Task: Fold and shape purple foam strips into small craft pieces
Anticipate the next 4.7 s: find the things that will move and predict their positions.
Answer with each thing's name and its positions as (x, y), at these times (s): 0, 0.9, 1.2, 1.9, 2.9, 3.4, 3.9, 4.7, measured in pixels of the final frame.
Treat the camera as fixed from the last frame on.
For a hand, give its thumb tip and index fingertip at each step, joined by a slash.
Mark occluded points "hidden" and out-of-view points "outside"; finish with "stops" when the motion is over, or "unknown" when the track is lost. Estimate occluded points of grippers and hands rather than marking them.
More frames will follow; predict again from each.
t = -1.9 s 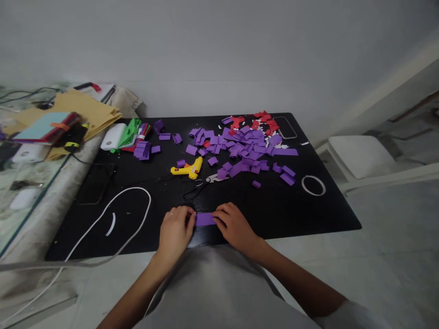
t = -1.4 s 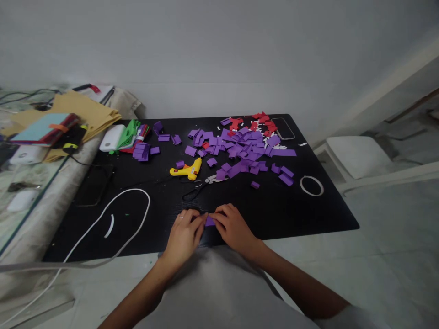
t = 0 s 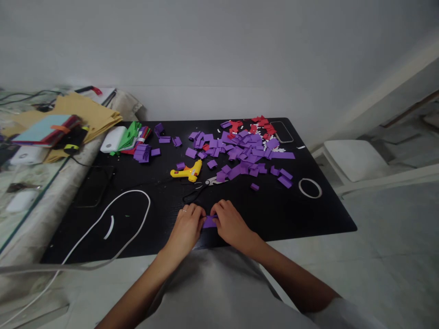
long purple foam strip: (209, 222) (211, 223) (206, 214) (212, 216) (208, 152) (208, 159) stops
left hand: (202, 216)/(205, 218) (196, 218)/(197, 223) (193, 213)/(194, 217) (196, 217)/(198, 221) (206, 135)/(197, 129) (210, 146)/(202, 138) (207, 138)/(204, 139) (205, 133)/(201, 134)
right hand: (217, 218)/(211, 218) (229, 218)/(226, 221) (234, 205)/(233, 203) (226, 208)/(224, 211) (212, 128)/(214, 123) (209, 136)/(214, 135) (207, 136)/(215, 135) (201, 145)/(209, 137)

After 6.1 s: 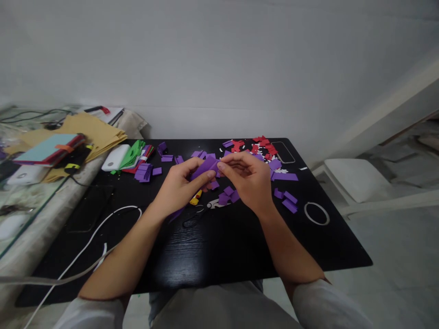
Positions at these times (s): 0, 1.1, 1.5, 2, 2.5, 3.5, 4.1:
long purple foam strip: (196, 179) (187, 205) (185, 210) (184, 211) (184, 215) (187, 217) (197, 213)
left hand: (217, 173)/(213, 174) (214, 171)/(209, 176) (212, 170)/(209, 177) (212, 174)/(209, 179) (213, 180)/(208, 182) (212, 175)/(206, 180) (213, 172)/(209, 178)
right hand: (218, 164)/(221, 162) (213, 171)/(214, 167) (212, 176)/(211, 168) (211, 177)/(212, 172) (212, 180)/(212, 178) (210, 184)/(212, 175) (211, 175)/(215, 177)

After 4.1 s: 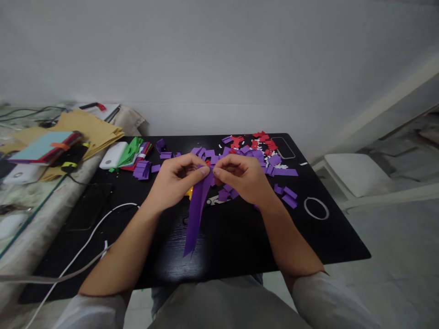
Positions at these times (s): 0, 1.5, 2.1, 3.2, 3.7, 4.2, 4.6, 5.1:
long purple foam strip: (196, 209) (192, 203) (190, 201) (206, 142) (222, 180) (222, 183) (224, 187) (225, 199)
left hand: (211, 169)/(207, 174) (218, 170)/(211, 176) (219, 171)/(213, 179) (177, 147)/(168, 151) (205, 167)/(198, 168) (205, 162)/(202, 166) (204, 165)/(202, 168) (215, 173)/(209, 179)
right hand: (210, 171)/(214, 174) (210, 167)/(215, 168) (214, 161)/(219, 166) (252, 139)/(253, 146) (208, 177)/(204, 173) (204, 174)/(203, 172) (204, 179)/(204, 174) (206, 168)/(211, 169)

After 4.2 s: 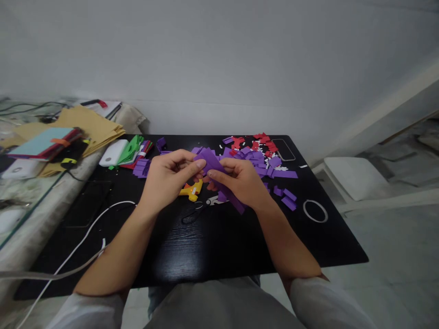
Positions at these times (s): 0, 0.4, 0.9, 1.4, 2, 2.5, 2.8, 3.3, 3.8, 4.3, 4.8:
long purple foam strip: (222, 184) (225, 188) (225, 200) (226, 201) (226, 202) (222, 203) (223, 204) (222, 204) (221, 205) (224, 211) (226, 212)
left hand: (206, 162)/(202, 166) (205, 165)/(203, 168) (216, 174)/(210, 179) (215, 171)/(210, 176) (221, 176)/(213, 180) (218, 175)/(212, 183) (218, 176)/(213, 183) (219, 177)/(212, 183) (219, 179)/(212, 184) (208, 173)/(210, 165) (209, 174)/(210, 170)
right hand: (205, 174)/(204, 172) (204, 179)/(205, 174) (207, 168)/(212, 169) (212, 161)/(215, 165) (214, 158)/(216, 167) (215, 158)/(216, 167) (214, 158)/(215, 166) (215, 162)/(216, 167) (215, 162)/(215, 168) (211, 167)/(211, 171) (208, 172)/(208, 173)

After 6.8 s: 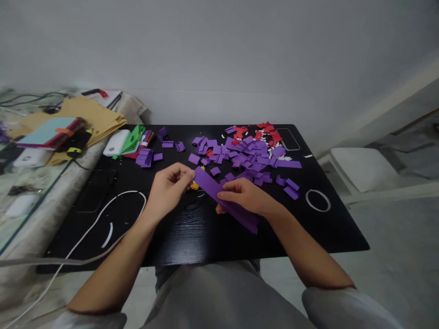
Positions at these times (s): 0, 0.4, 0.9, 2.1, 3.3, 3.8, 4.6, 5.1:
long purple foam strip: (226, 200) (207, 211) (209, 241) (212, 254) (212, 253) (215, 254) (215, 253) (208, 228)
left hand: (195, 173)/(194, 179) (179, 207)/(178, 212) (180, 246)/(174, 258) (196, 271)/(208, 260) (197, 269)/(210, 257) (196, 268)/(209, 257) (197, 264)/(209, 257) (202, 245)/(206, 233)
right hand: (214, 195)/(217, 204) (229, 217)/(234, 219) (221, 253)/(214, 245) (222, 269)/(212, 262) (225, 262)/(216, 254) (238, 258)/(232, 255) (249, 257)/(249, 253) (213, 254)/(209, 232)

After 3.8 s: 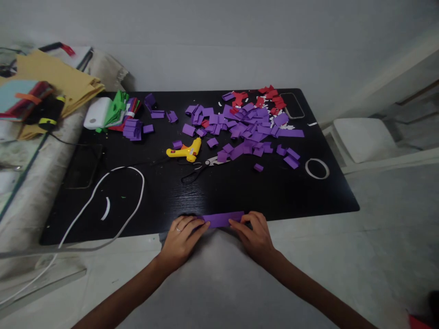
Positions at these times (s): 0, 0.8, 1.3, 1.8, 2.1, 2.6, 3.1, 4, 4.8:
long purple foam strip: (214, 220) (214, 220) (207, 199) (206, 196) (206, 198) (208, 203) (209, 207) (210, 152) (208, 122)
left hand: (196, 233)/(208, 224) (197, 230)/(208, 224) (201, 214)/(204, 203) (206, 214)/(208, 200) (193, 215)/(193, 201) (190, 220)/(193, 208) (188, 226)/(188, 211) (206, 143)/(201, 143) (218, 114)/(213, 120)
right hand: (236, 223)/(230, 220) (246, 221)/(246, 218) (212, 220)/(207, 202) (210, 221)/(208, 201) (211, 220)/(208, 202) (213, 225)/(210, 206) (215, 227)/(210, 208) (211, 158)/(219, 152) (214, 83)/(219, 95)

